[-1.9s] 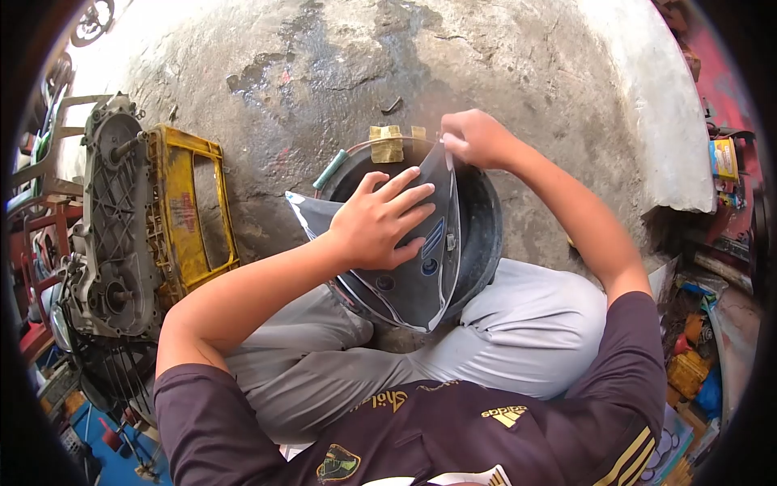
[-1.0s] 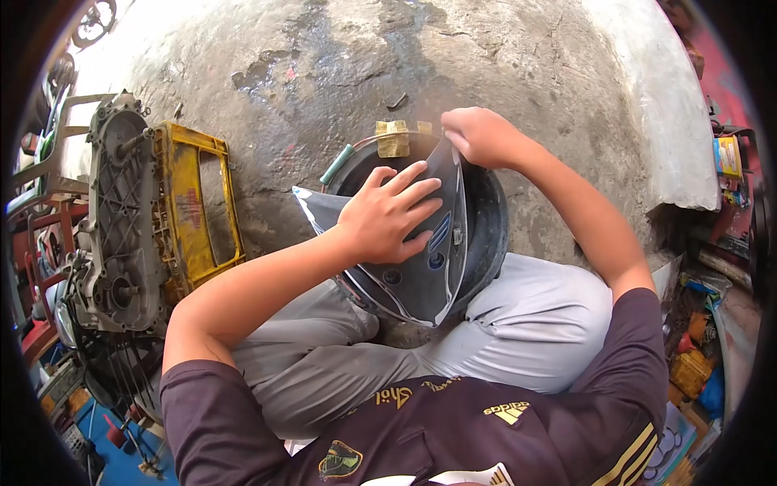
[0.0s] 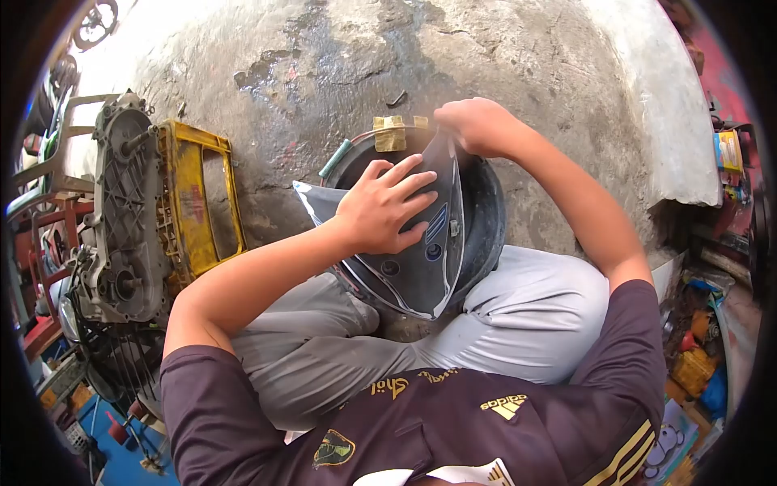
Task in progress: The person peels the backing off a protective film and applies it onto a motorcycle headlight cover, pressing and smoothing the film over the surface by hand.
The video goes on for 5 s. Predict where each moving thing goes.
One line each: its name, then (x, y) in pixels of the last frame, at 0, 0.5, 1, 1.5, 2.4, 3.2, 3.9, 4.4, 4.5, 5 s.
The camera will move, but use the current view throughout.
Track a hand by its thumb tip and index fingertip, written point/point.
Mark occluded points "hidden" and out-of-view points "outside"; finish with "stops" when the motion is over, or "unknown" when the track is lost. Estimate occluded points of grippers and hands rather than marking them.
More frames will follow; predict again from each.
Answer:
left hand: (419, 226)/(433, 198) (419, 227)/(431, 199) (418, 225)/(432, 198) (422, 227)/(432, 199) (420, 224)/(431, 198) (419, 225)/(428, 198) (413, 226)/(422, 209) stops
right hand: (448, 127)/(450, 126) (451, 131)/(453, 130) (459, 130)/(463, 129) (452, 130)/(456, 124) (449, 127)/(450, 125) (441, 147)/(446, 141) (448, 140)/(453, 136) (445, 150)/(451, 146) (442, 161)/(447, 157) (449, 133)/(454, 132)

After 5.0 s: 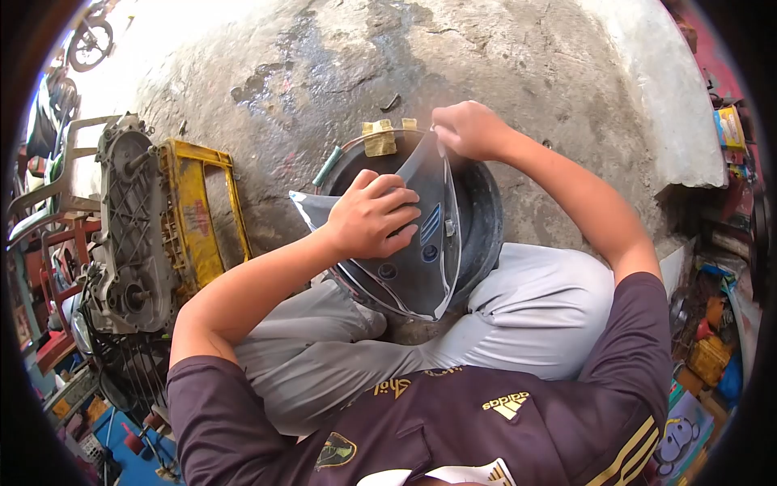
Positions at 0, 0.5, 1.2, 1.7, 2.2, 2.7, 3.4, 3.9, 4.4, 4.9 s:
right hand: (438, 133)/(443, 131) (419, 169)/(429, 164) (419, 161)/(426, 158) (430, 141)/(439, 139) (434, 141)/(441, 139) (420, 165)/(430, 159) (419, 157)/(427, 154) (423, 146)/(429, 144) (436, 128)/(442, 128) (449, 113)/(452, 114)

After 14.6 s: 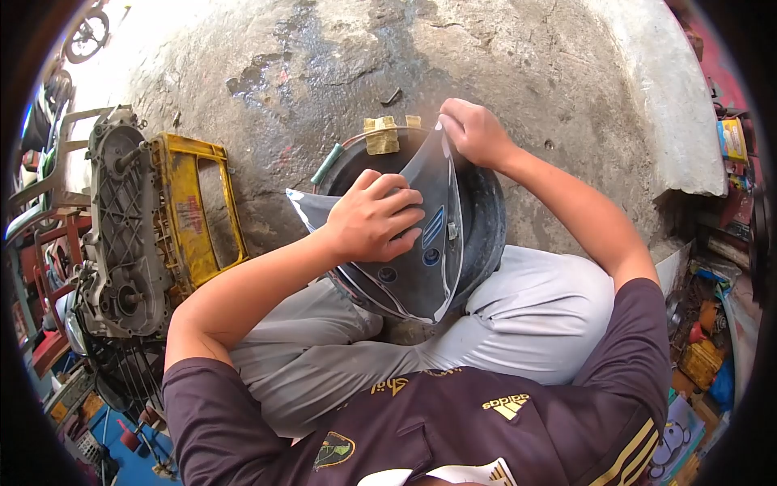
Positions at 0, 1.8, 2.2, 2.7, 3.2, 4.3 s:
right hand: (444, 118)/(448, 118) (443, 131)/(450, 128) stops

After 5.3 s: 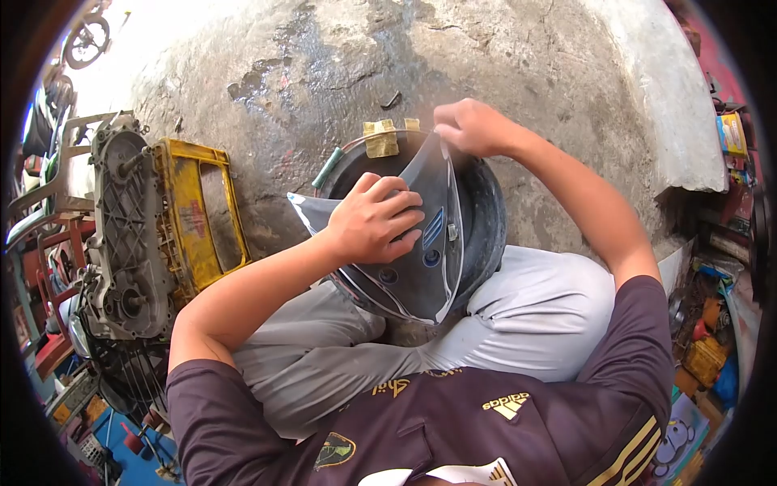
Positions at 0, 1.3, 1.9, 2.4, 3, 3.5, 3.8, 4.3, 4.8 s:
left hand: (410, 232)/(418, 218) (411, 236)/(420, 219) (341, 240)/(355, 209) (363, 225)/(364, 183) (417, 234)/(435, 193) (417, 232)/(440, 188) (417, 229)/(437, 188) (417, 227)/(434, 191) unknown
right hand: (440, 131)/(447, 132) (462, 127)/(467, 128) (479, 124)/(479, 120) (487, 143)/(472, 130) (478, 138)/(470, 134) (444, 130)/(432, 122) (447, 132)/(427, 119) (447, 126)/(434, 119) (447, 127)/(436, 121)

